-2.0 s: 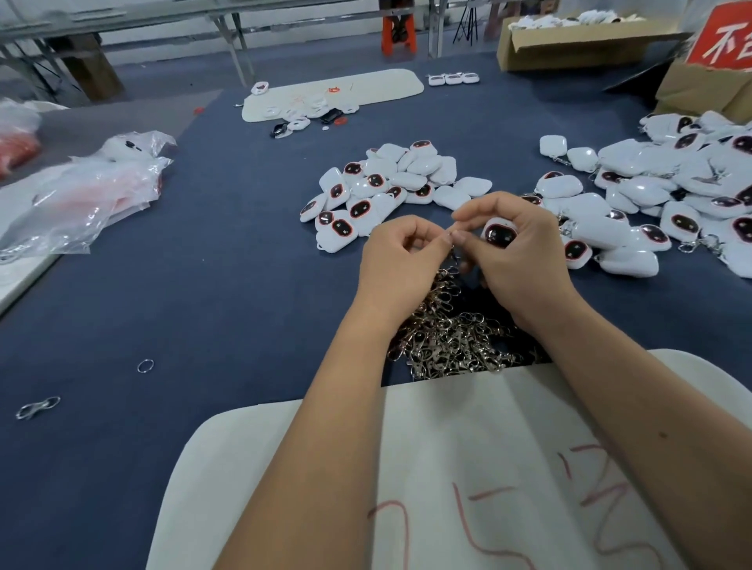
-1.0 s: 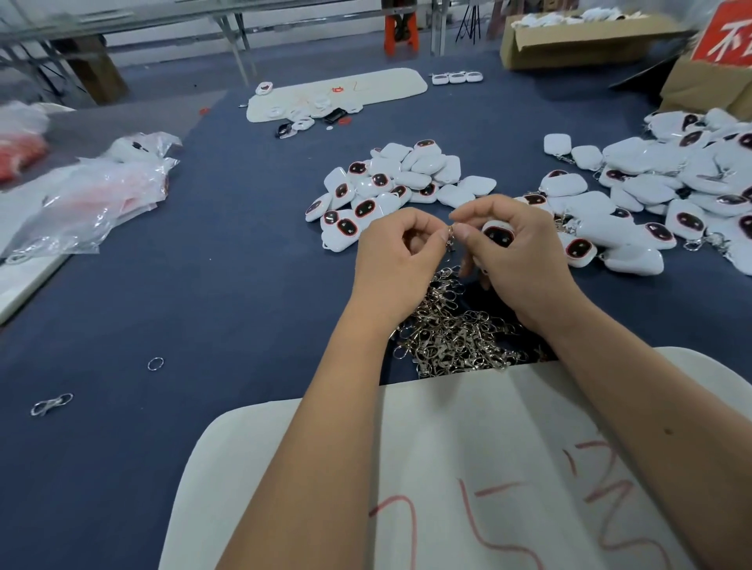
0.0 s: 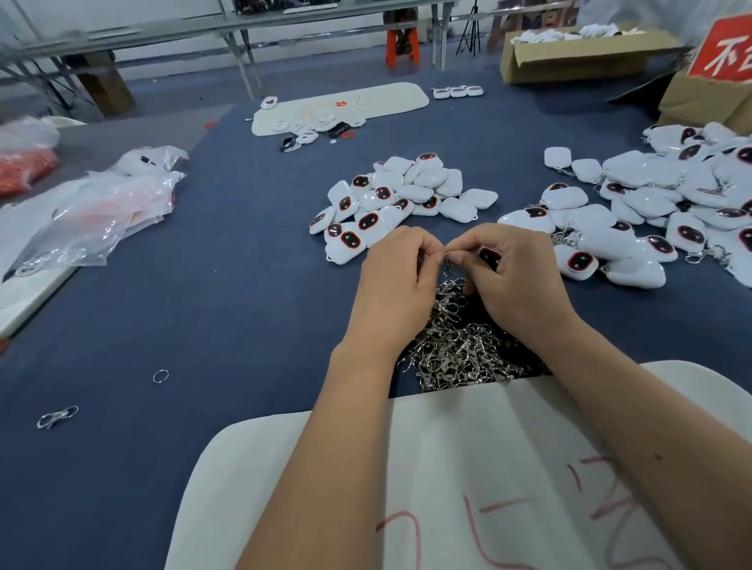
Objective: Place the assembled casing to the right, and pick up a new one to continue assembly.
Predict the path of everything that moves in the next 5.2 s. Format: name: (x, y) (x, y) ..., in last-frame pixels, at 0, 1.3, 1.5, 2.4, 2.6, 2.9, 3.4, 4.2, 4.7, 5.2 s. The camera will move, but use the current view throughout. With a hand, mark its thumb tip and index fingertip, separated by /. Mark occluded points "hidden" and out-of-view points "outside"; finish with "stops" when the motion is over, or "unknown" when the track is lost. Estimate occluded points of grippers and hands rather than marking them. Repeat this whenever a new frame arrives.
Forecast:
white casing with black and red face: (490, 256) (496, 250) (494, 255) (500, 230) (490, 234) (487, 239) (492, 237) (496, 238) (497, 243) (495, 235)
metal clasp with ring: (445, 261) (448, 257) (447, 260) (458, 261) (461, 270) (461, 272) (464, 272) (466, 255) (462, 271) (474, 255)
left hand: (434, 254)/(440, 260) (434, 246)/(440, 255) (430, 247)/(439, 256) (441, 254)/(450, 264) (438, 260)/(451, 272) (442, 259)/(454, 273) (443, 259)/(451, 273) (450, 252)/(461, 249) (445, 261)/(453, 271) (470, 249)/(463, 242)
right hand: (456, 253)/(445, 258) (455, 247)/(449, 243) (450, 253)/(447, 257) (482, 236)/(484, 210) (474, 233)/(478, 220) (470, 231)/(479, 230) (472, 233)/(485, 232) (482, 223)/(497, 230) (472, 234)/(498, 240) (491, 203)/(498, 225)

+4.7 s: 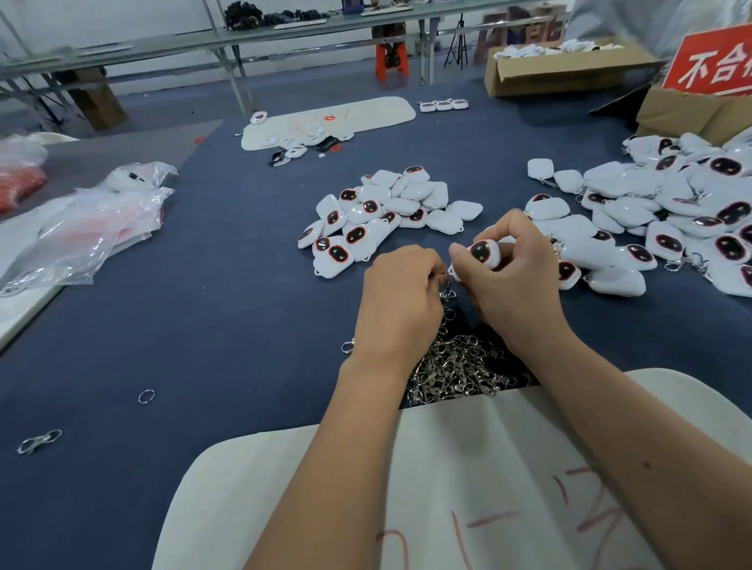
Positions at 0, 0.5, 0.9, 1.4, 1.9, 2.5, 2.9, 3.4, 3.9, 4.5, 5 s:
white casing with black and red face: (481, 255) (480, 247) (477, 244) (477, 244) (475, 245) (472, 242) stops
metal clasp with ring: (448, 283) (459, 267) (440, 260) (441, 263) (441, 273) (446, 256) (439, 255) (446, 264) (445, 262) (440, 257) (446, 270)
left hand: (431, 274)/(439, 283) (455, 262)/(447, 255) (433, 258)/(434, 247) (432, 255)/(435, 248) (429, 267)/(440, 260) (442, 264)/(438, 256) (432, 256)/(434, 245) (431, 268)/(446, 259) (438, 254)/(442, 249) (433, 260)/(437, 252) (435, 271)/(436, 260)
right hand: (456, 246)/(482, 252) (473, 217)/(482, 237) (468, 223)/(467, 230) (464, 232)/(462, 233) (458, 238)/(458, 235) (465, 230)/(461, 232) (463, 234)/(461, 228) (462, 232)/(460, 236) (469, 225)/(465, 224) (466, 228)/(461, 226) (451, 237)/(455, 243)

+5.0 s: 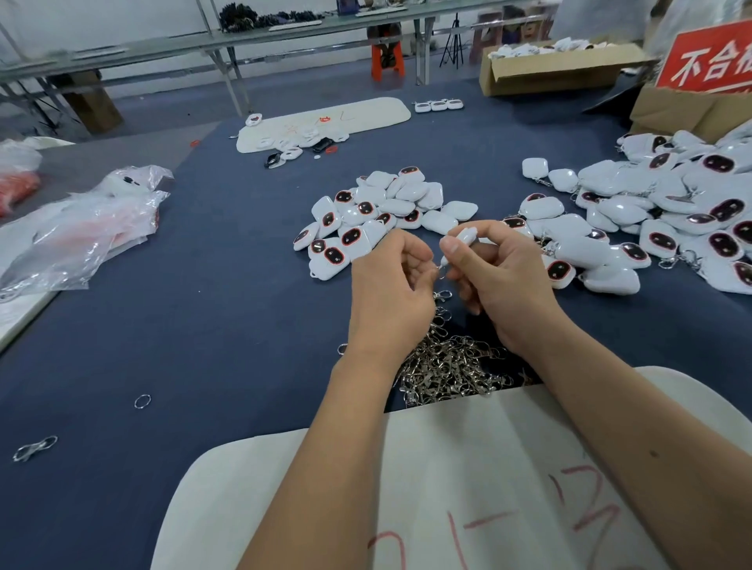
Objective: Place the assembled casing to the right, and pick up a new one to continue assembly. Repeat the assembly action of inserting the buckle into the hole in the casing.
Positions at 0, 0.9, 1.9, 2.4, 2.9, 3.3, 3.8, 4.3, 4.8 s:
white casing with black and red face: (462, 241) (463, 237) (591, 269) stops
white casing with black and red face: (329, 262) (329, 262) (425, 251) (427, 276) (433, 270) (444, 265) (465, 269) (471, 271) (459, 315)
metal clasp with ring: hidden hidden hidden hidden hidden hidden (430, 273) (413, 272) (418, 262)
left hand: (430, 272)/(430, 261) (430, 260)/(436, 258) (429, 262)/(422, 238) (417, 269)/(413, 262) (453, 296)/(432, 289) (426, 276)/(414, 284) (425, 277)/(425, 267) (424, 274)/(424, 263) (429, 269)/(425, 258)
right hand: (445, 238)/(450, 243) (461, 230)/(455, 224) (440, 250)/(437, 225) (436, 258)/(437, 238) (474, 259)/(464, 221) (445, 280)/(436, 234) (449, 270)/(429, 267) (439, 261)/(433, 263) (439, 254)/(431, 268)

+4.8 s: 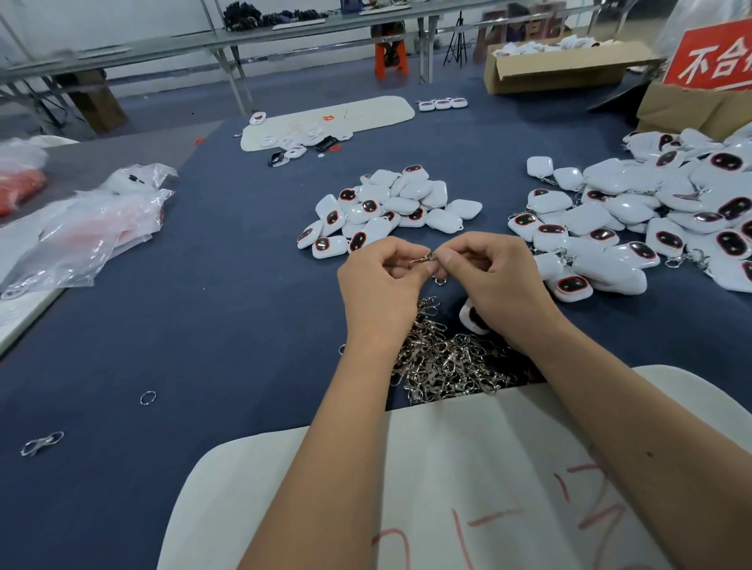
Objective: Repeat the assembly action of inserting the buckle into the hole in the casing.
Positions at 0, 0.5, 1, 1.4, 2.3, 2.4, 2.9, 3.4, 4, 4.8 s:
metal clasp with ring: (423, 260) (426, 261) (436, 260) (433, 254) (446, 264) (445, 264) (445, 249) (443, 261) (441, 252) (443, 261)
left hand: (434, 267)/(430, 256) (441, 266)/(434, 261) (426, 256)/(434, 257) (411, 251)/(421, 252) (436, 253)/(444, 256) (436, 254)/(441, 258) (438, 253)/(438, 260) (429, 260)/(435, 267) (424, 250)/(430, 256) (422, 252)/(430, 263)
right hand: (444, 252)/(435, 266) (444, 250)/(430, 262) (446, 254)/(441, 257) (446, 250)/(445, 253) (451, 250)/(442, 254) (450, 252)/(441, 255) (450, 250)/(435, 254) (455, 253)/(441, 258) (444, 251)/(431, 258) (457, 242)/(453, 260)

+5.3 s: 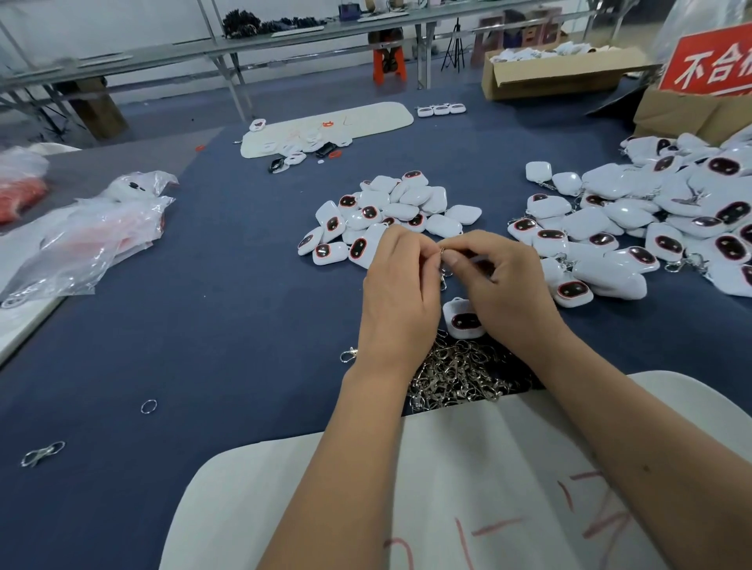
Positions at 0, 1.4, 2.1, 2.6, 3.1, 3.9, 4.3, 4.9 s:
white casing with black and red face: (464, 319) (464, 319) (464, 319) (464, 319) (464, 319) (472, 257) (479, 262) (479, 259)
metal clasp with ring: (444, 267) (449, 262) (443, 265) (446, 260) (423, 258) (443, 277) (454, 290) (452, 289)
left hand: (425, 255)/(430, 264) (430, 253)/(434, 264) (421, 256)/(430, 267) (425, 249)/(435, 259) (403, 254)/(413, 260) (423, 273)/(433, 282) (427, 289)/(447, 295) (423, 296)/(447, 292)
right hand: (447, 256)/(433, 257) (451, 254)/(441, 258) (457, 248)/(445, 258) (455, 247)/(441, 244) (434, 262)/(478, 294) (456, 248)/(464, 243) (466, 249)/(461, 262) (469, 249)/(462, 262)

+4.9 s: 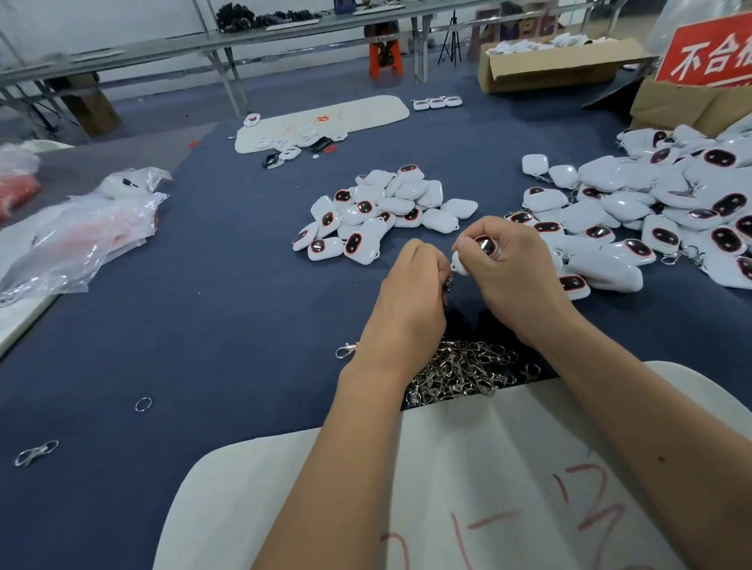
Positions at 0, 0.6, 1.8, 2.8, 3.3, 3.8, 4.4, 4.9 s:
white casing with black and red face: (475, 253) (478, 255) (473, 256) (467, 260) (474, 252) (470, 244) (470, 240) (462, 241)
metal clasp with ring: (448, 283) (451, 283) (453, 267) (447, 273) (442, 269) (441, 258) (448, 259) (408, 250)
left hand: (419, 290)/(442, 286) (423, 282)/(442, 285) (443, 262)/(449, 264) (433, 267)/(446, 269) (452, 271)/(456, 256) (436, 261)/(433, 246) (442, 265)/(446, 250) (428, 256)/(429, 244)
right hand: (465, 243)/(457, 256) (470, 242)/(462, 255) (473, 246)/(468, 252) (466, 241)/(461, 256) (473, 225)/(467, 245) (451, 245)/(451, 236) (468, 221)/(455, 248) (448, 248)/(444, 227)

